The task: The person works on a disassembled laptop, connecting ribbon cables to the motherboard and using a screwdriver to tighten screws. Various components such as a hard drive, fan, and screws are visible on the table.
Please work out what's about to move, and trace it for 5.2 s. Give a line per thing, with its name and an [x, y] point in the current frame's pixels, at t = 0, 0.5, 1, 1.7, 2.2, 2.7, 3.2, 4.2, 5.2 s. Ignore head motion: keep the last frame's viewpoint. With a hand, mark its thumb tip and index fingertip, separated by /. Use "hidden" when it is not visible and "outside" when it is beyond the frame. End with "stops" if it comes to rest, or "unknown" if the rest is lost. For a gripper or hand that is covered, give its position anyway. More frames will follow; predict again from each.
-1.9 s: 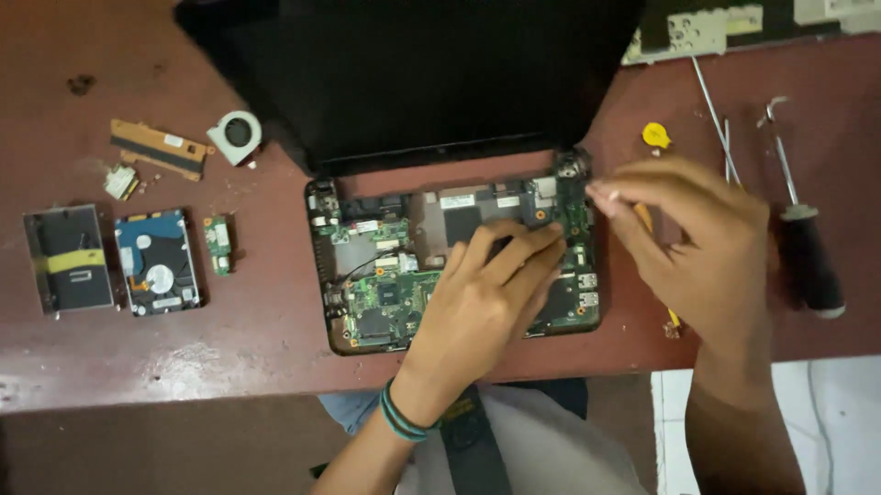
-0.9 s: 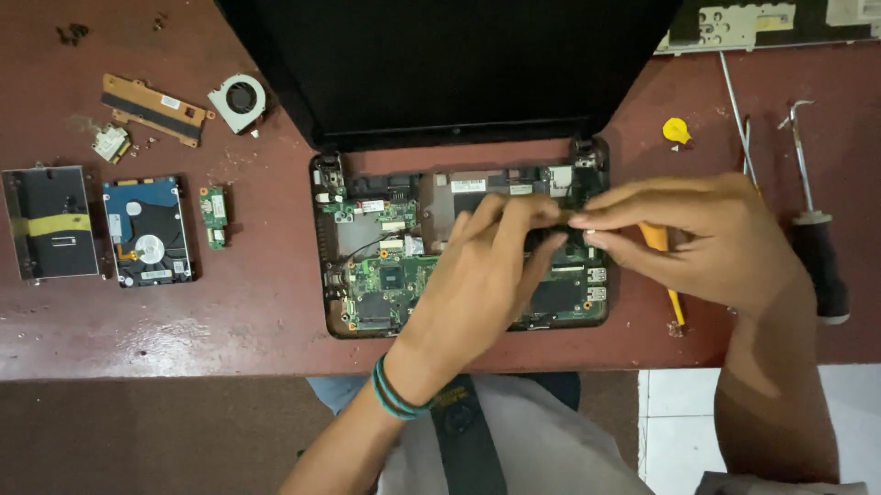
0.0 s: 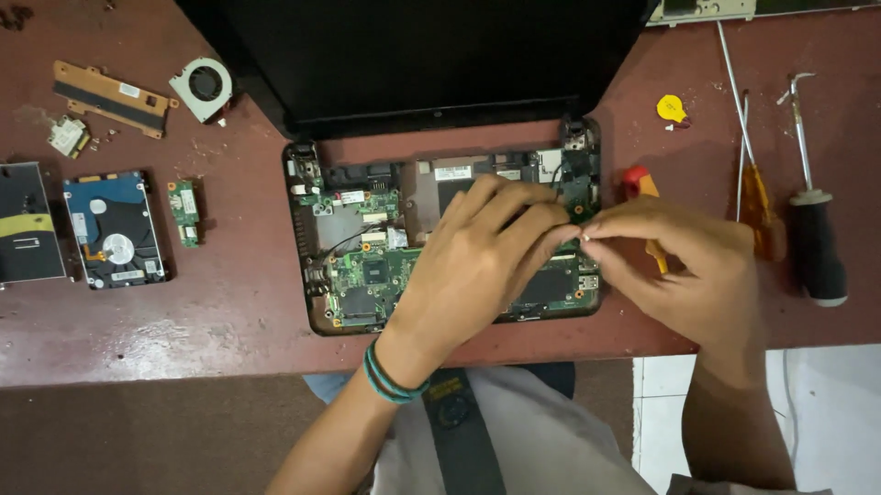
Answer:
thin screwdriver with clear blue handle: [739, 190] [739, 190] [739, 190] [739, 190] [739, 190] [739, 190] [739, 190] [668, 384] [635, 357]
thin black cable with small connector: [573, 224] [574, 226] [574, 209] [584, 208] [586, 210] [586, 207] [592, 208] [576, 214] [584, 219]
left hand: [575, 234]/[562, 219] [562, 231]/[569, 215] [556, 229]/[563, 220] [565, 220]/[581, 227] [584, 232]/[584, 237] [587, 233]/[583, 241] [568, 235]/[588, 226] [572, 222]/[571, 229] [581, 221]/[585, 219]
right hand: [578, 244]/[590, 228] [576, 232]/[583, 222] [597, 210]/[594, 202] [615, 208]/[599, 203] [614, 204]/[603, 200] [603, 214]/[604, 200] [617, 212]/[610, 202] [730, 419]/[717, 435] [645, 392]/[650, 380]

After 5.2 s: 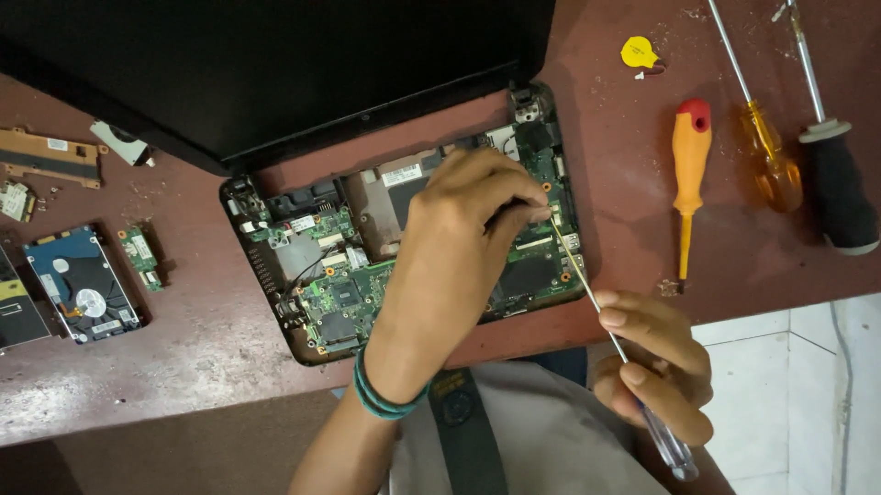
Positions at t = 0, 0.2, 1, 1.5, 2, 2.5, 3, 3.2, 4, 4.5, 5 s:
thin screwdriver with clear blue handle: [621, 351] [618, 349] [570, 348] [554, 332] [573, 344] [575, 343] [585, 353] [688, 351] [710, 172] stops
left hand: [541, 208]/[542, 208] [540, 211]/[546, 206] [528, 216]/[547, 204] [531, 221]/[549, 205] [541, 219]/[554, 202] [538, 219]/[551, 200] [537, 217]/[550, 195] [518, 219]/[548, 206] [506, 209]/[534, 190] [504, 199]/[533, 201] [509, 180]/[529, 192]
right hand: [635, 389]/[638, 375] [630, 385]/[634, 375] [567, 372]/[574, 382] [554, 347]/[566, 345] [568, 331]/[564, 335] [570, 344]/[552, 326] [583, 360]/[567, 320] [668, 351]/[718, 364] [747, 201]/[714, 196] [566, 249]/[565, 220] [569, 247]/[551, 222]

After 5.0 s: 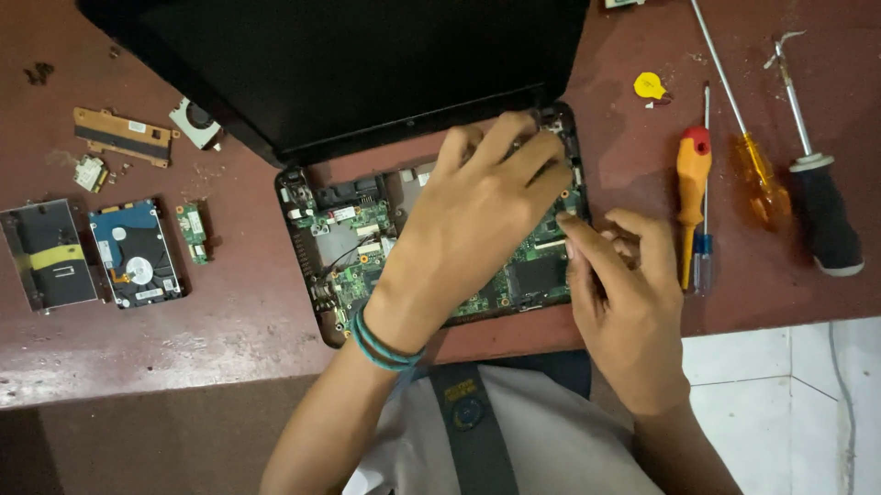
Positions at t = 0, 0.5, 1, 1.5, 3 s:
left hand: [529, 178]/[547, 188] [512, 158]/[520, 190] [548, 184]/[524, 194] [543, 191]/[533, 198] [543, 191]/[532, 192]
right hand: [578, 244]/[563, 220] [584, 246]/[552, 222] [569, 239]/[565, 215] [570, 241]/[556, 214] [563, 205]/[567, 200]

